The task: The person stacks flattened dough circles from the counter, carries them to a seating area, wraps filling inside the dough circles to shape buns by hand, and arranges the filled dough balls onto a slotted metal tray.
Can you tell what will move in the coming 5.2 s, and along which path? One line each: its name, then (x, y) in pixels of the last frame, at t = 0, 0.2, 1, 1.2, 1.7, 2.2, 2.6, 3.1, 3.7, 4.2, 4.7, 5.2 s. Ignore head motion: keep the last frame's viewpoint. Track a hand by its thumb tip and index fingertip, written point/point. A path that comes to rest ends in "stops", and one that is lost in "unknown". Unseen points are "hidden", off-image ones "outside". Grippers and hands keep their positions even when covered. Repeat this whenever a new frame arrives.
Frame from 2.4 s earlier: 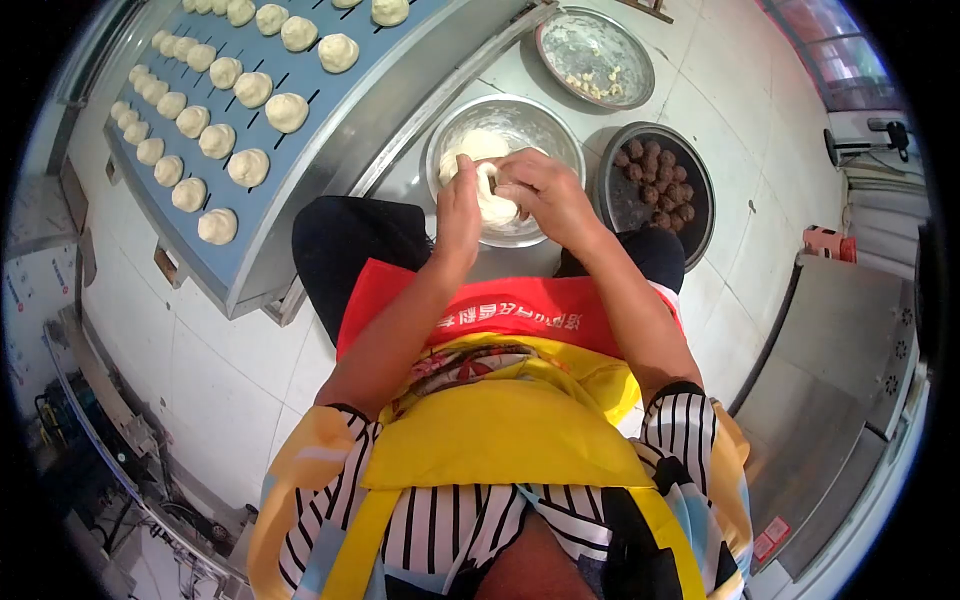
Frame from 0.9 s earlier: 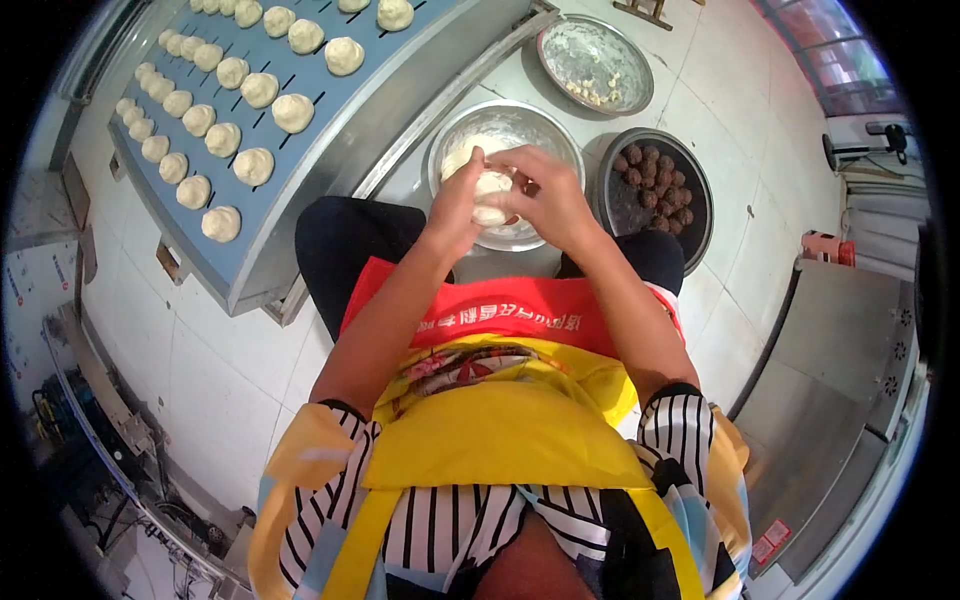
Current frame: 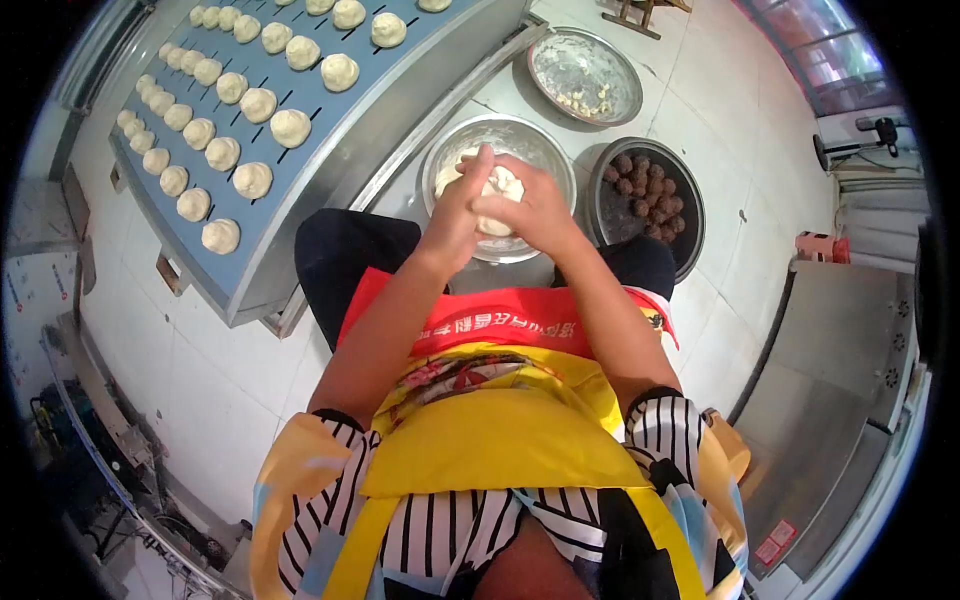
white filled dough bun: (498, 202) (488, 204) (491, 196) (492, 195) (492, 199) (487, 203) (486, 195) (473, 192) (472, 185) (482, 167) (489, 186) (503, 181)
left hand: (478, 147)/(512, 164) (467, 144)/(500, 161) (464, 144)/(500, 154) (460, 147)/(495, 152) (467, 153)/(496, 157) (465, 155)/(496, 165) (459, 154)/(489, 156) (451, 154)/(472, 154) (432, 147)/(469, 141) (476, 193)/(511, 172) (452, 148)/(508, 165) (454, 131)/(513, 145)
right hand: (473, 206)/(475, 176) (464, 206)/(462, 164) (462, 190)/(464, 161) (464, 181)/(467, 160) (464, 186)/(466, 168) (465, 196)/(459, 173) (460, 184)/(456, 159) (465, 186)/(495, 142) (498, 180)/(510, 170) (511, 150)/(518, 165) (530, 166)/(526, 138) (479, 227)/(500, 141)

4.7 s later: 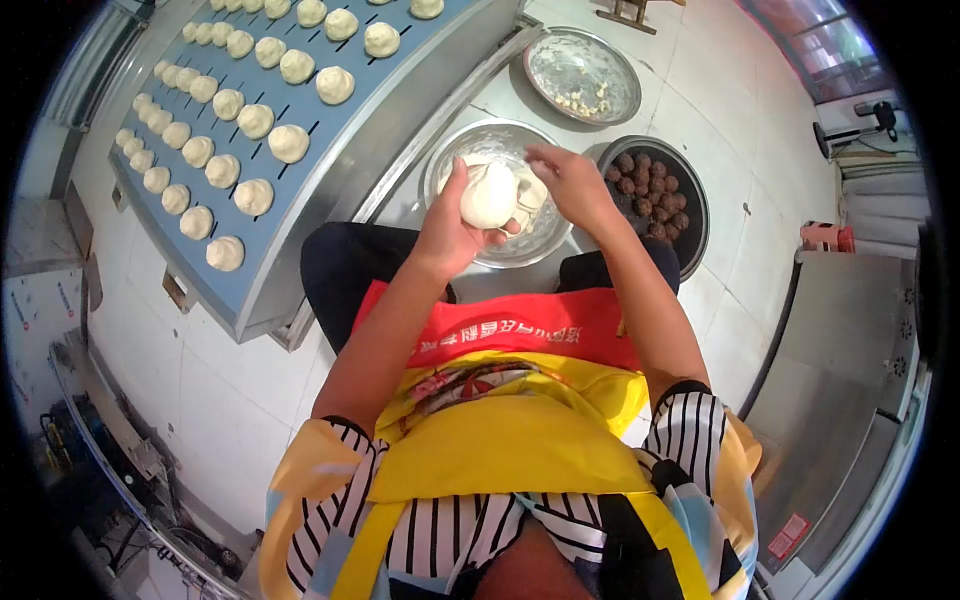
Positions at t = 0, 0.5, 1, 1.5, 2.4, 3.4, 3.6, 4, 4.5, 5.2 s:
white filled dough bun: (489, 196) (502, 193) (509, 183) (503, 180) (492, 189) (382, 204) (349, 224) (351, 161) (502, 108) (519, 47)
left hand: (449, 160)/(507, 175) (450, 144)/(511, 155) (447, 162)/(501, 170) (450, 140)/(517, 157) (454, 139)/(511, 157) (328, 173)/(396, 158) (296, 186)/(360, 175) (305, 117)/(363, 109) (325, 189)/(302, 193) (310, 180)/(293, 194)
right hand: (529, 174)/(524, 145) (480, 241)/(497, 152) (470, 226)/(487, 163) (474, 211)/(486, 149) (457, 223)/(475, 160) (368, 248)/(368, 165) (347, 270)/(331, 174) (352, 194)/(308, 128) (493, 116)/(498, 90) (515, 48)/(514, 35)

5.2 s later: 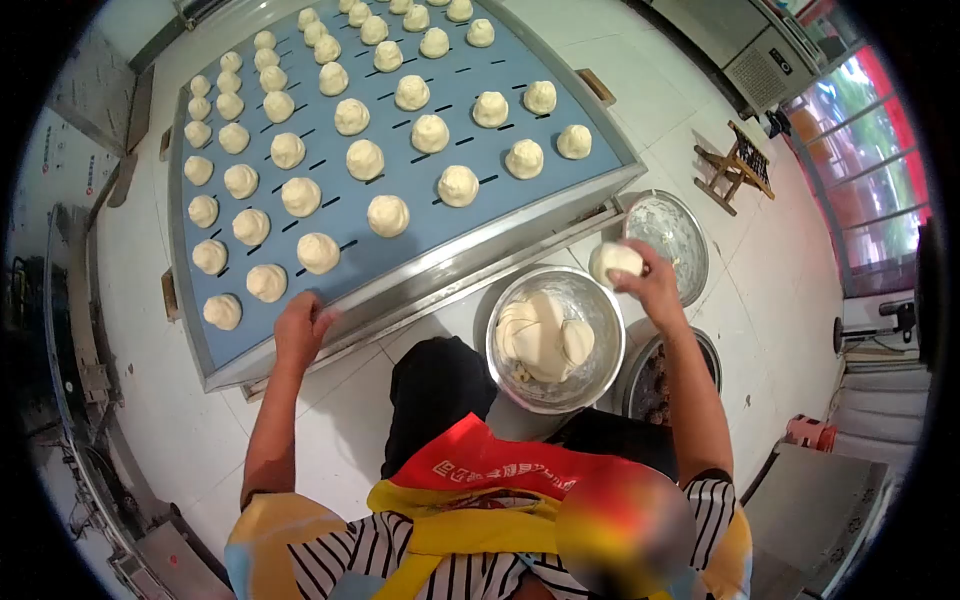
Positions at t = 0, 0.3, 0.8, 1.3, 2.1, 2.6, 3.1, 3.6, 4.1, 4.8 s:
white filled dough bun: (617, 265) (536, 88) (468, 81) stops
white dough wrapper: (540, 330) (540, 330) (540, 330) (540, 330) (540, 330) (540, 330) (584, 325) (607, 331) (621, 327) (531, 354)
left hand: (336, 308)/(314, 312) (335, 278)/(326, 295) (330, 279)/(328, 296) (328, 278)/(327, 294) (330, 279)/(328, 297) (332, 281)/(325, 298) (637, 242)/(633, 243) (625, 261)/(616, 262) (667, 273)/(664, 280) (600, 317)/(608, 322)
right hand: (612, 272)/(618, 246) (534, 92)/(536, 71) (475, 90)/(459, 73) (472, 92)/(454, 78) (457, 98)/(453, 70) (637, 181)/(641, 176) (591, 328)/(605, 319) (635, 316)/(628, 313) (703, 312)/(689, 300) (687, 349)/(696, 338)

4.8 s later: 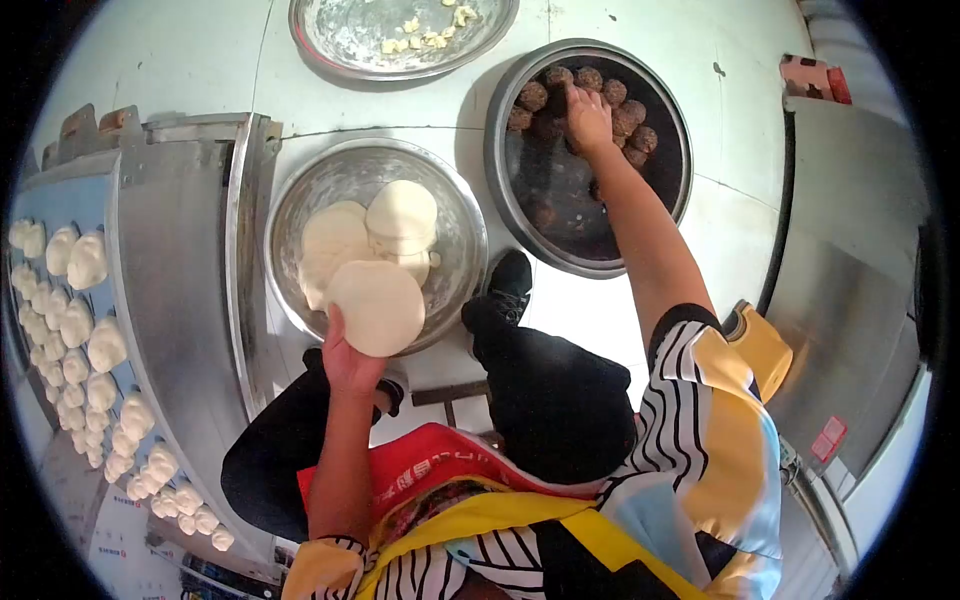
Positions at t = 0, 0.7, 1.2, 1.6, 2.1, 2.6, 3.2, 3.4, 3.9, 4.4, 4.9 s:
white dough wrapper: (375, 307) (362, 295) (289, 494) (314, 517) (321, 516) (313, 500) (302, 508) (303, 500) (303, 490) stops
brown filling ball: (579, 111) (383, 324) (286, 512) (296, 538) (306, 528) (307, 517) (300, 524) (298, 519) (302, 510) (305, 511) (308, 502)
left hand: (329, 307)/(356, 279) (295, 316)/(337, 272) (284, 519)/(265, 468) (294, 556)/(273, 508) (298, 540)/(277, 500) (301, 533)/(281, 487) (285, 529)/(270, 503) (274, 524)/(247, 490) (290, 519)/(278, 483) (299, 519)/(289, 485) (299, 507)/(289, 476)
right hand: (567, 110)/(569, 84) (390, 359)/(362, 273) (307, 530)/(269, 514) (290, 516)/(295, 504) (296, 527)/(299, 525) (308, 517)/(304, 514) (298, 535)/(292, 533) (293, 523)/(286, 512) (309, 512)/(297, 505) (316, 515)/(306, 512) (310, 512)/(304, 509)

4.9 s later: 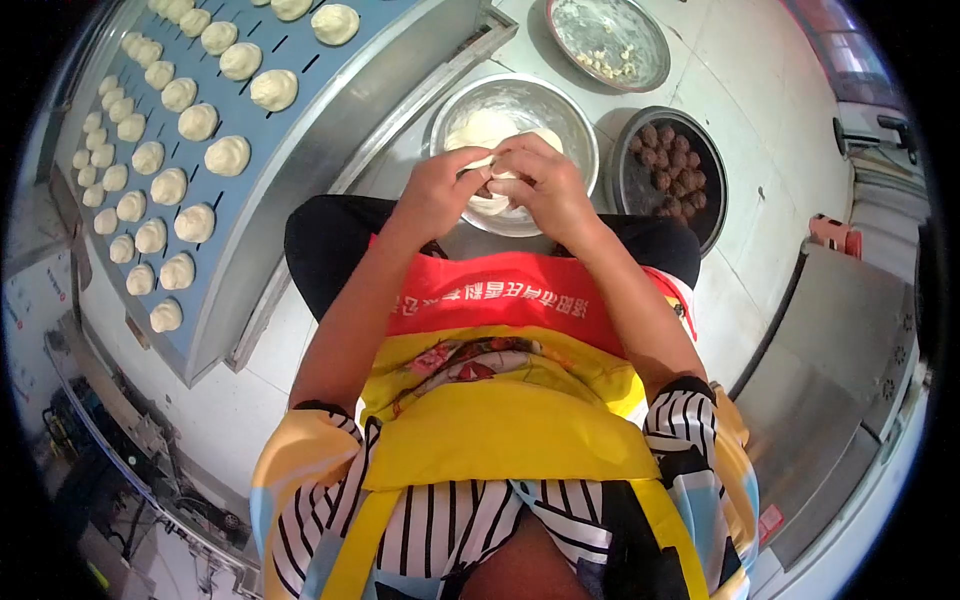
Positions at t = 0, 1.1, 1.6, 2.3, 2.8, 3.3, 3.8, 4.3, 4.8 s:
white dough wrapper: (483, 184) (475, 179) (482, 195) (480, 189) (480, 195) (493, 188) (515, 184) stops
brown filling ball: (483, 187) (475, 168) (478, 182) hidden hidden hidden hidden hidden hidden
left hand: (490, 174)/(488, 158) (438, 149)/(476, 145) (448, 142)/(493, 163) (445, 125)/(494, 148) (474, 121)/(499, 158) (481, 129)/(515, 147) (482, 126)/(522, 136) (484, 127)/(526, 140) (487, 133)/(520, 149)
right hand: (495, 183)/(501, 174) (494, 180)/(496, 169) (493, 201)/(495, 182) (494, 195)/(494, 177) (480, 209)/(478, 170) (469, 218)/(489, 148) (484, 175)/(496, 141) (485, 188)/(491, 144) (484, 192)/(483, 149)

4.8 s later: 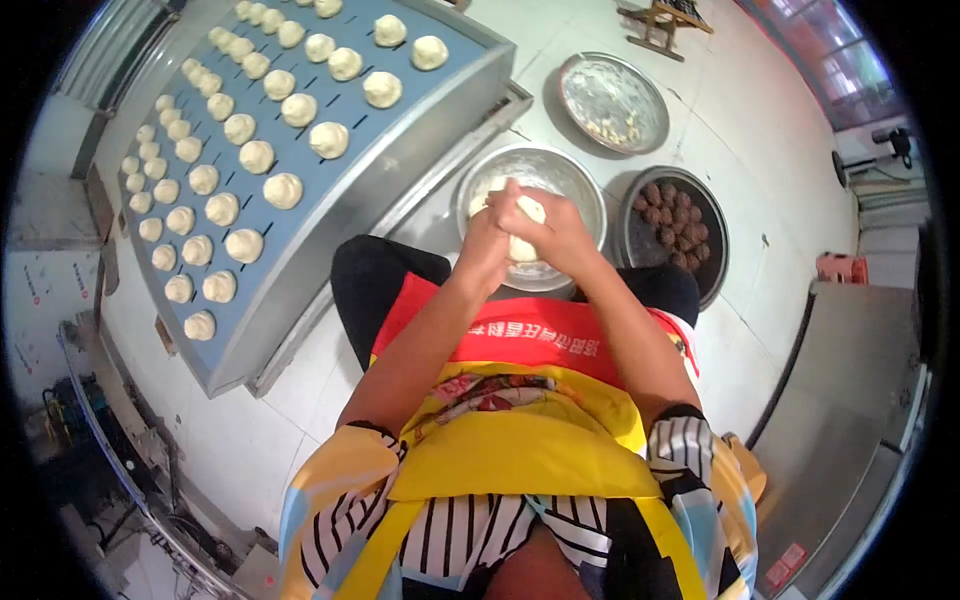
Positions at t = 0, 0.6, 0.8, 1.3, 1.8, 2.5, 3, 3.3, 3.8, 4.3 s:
white dough wrapper: (523, 226) (527, 227) (527, 226) (508, 229) (512, 229) (512, 224) (497, 217) (510, 213) (514, 195) (528, 218)
left hand: (504, 182)/(531, 198) (512, 186)/(532, 196) (518, 187)/(533, 195) (503, 194)/(522, 200) (492, 191)/(516, 195) (494, 186)/(516, 194) (463, 184)/(488, 187) (480, 189)/(518, 191) (513, 226)/(530, 193) (511, 204)/(526, 187)
right hand: (502, 226)/(501, 196) (508, 216)/(507, 185) (507, 213)/(505, 186) (488, 222)/(485, 203) (492, 220)/(485, 198) (490, 217)/(488, 185) (503, 211)/(519, 200) (530, 208)/(541, 197) (540, 173)/(545, 184) (574, 175)/(563, 168)

